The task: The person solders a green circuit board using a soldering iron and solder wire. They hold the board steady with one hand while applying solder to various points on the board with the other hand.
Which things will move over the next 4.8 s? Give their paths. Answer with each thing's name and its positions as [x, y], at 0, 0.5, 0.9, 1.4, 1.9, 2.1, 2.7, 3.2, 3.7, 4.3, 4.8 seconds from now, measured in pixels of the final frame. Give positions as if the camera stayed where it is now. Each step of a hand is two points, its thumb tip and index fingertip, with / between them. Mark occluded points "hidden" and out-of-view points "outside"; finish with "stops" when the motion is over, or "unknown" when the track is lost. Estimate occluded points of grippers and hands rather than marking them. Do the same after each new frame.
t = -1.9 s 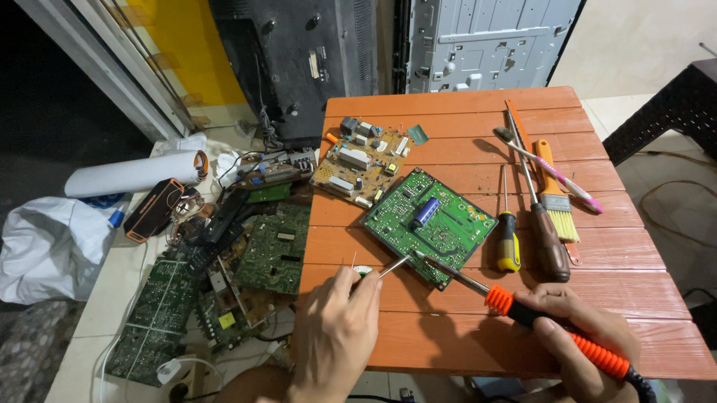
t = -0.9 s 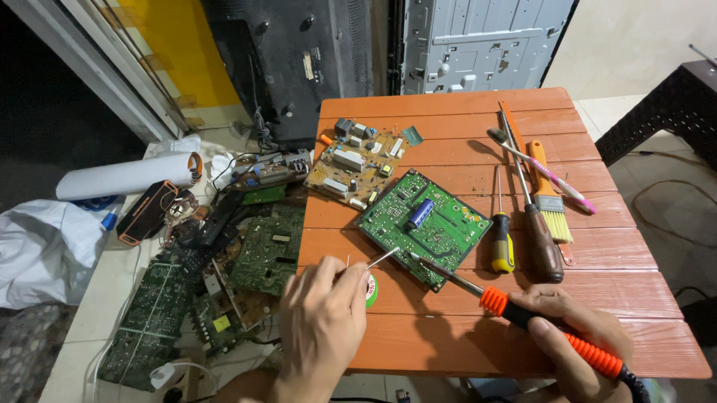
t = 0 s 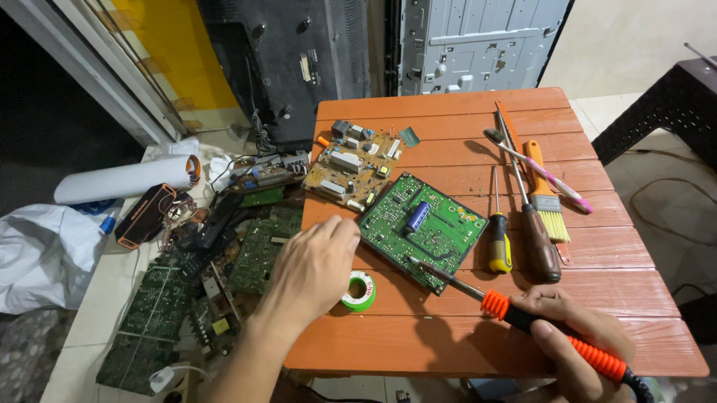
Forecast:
orange and black soldering iron: [519, 316] [526, 316] [541, 317] [549, 310] [544, 321] [544, 322] [544, 323] [544, 325] [547, 318] [553, 304] [551, 301]
left hand: [350, 239]/[351, 246] [392, 263]/[381, 228] [404, 268]/[391, 238] [402, 269]/[398, 238] stops
right hand: [538, 328]/[516, 304] [550, 328]/[527, 303] [565, 327]/[538, 306] [581, 317]/[553, 294] [569, 336]/[547, 317] [570, 340]/[544, 314] [573, 344]/[548, 311] [570, 340]/[544, 308] [577, 340]/[547, 315] [581, 310]/[553, 288] [577, 307]/[548, 286]

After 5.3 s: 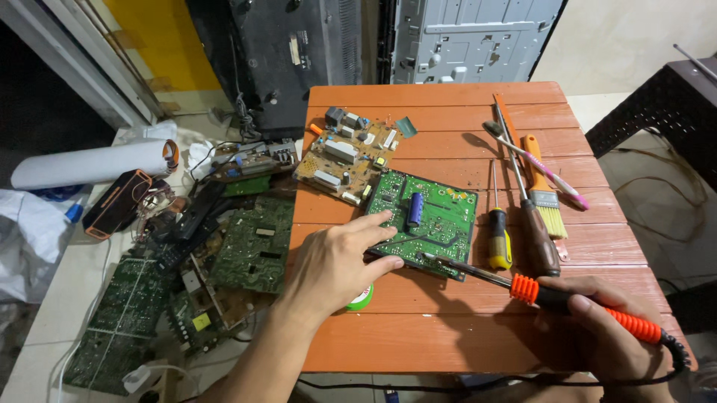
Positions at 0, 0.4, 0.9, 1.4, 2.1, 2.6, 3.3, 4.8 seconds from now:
right hand: [576, 303]/[547, 284] [570, 308]/[542, 287] [577, 310]/[547, 291] [572, 315]/[546, 292] [571, 303]/[544, 282] [578, 313]/[548, 290] [574, 318]/[545, 292] [571, 314]/[544, 292]

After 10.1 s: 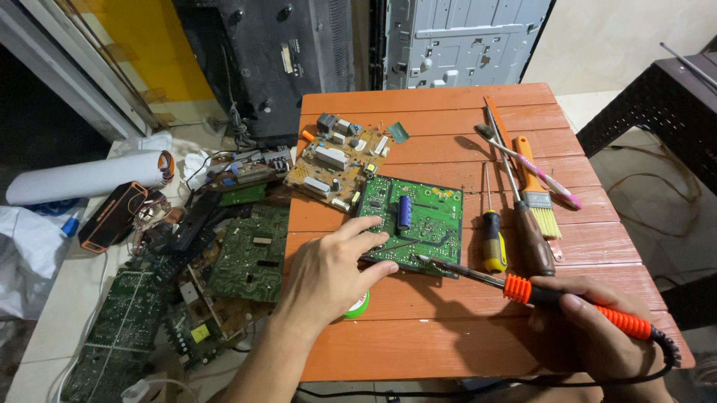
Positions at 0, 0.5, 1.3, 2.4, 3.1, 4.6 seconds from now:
thin metal tweezers: hidden hidden [401, 274] [402, 271] [364, 187] [360, 206]
left hand: [392, 268]/[387, 240] [378, 249]/[370, 234] [387, 287]/[377, 265] [375, 295]/[387, 271] [398, 235]/[355, 203] [389, 237]/[351, 224]

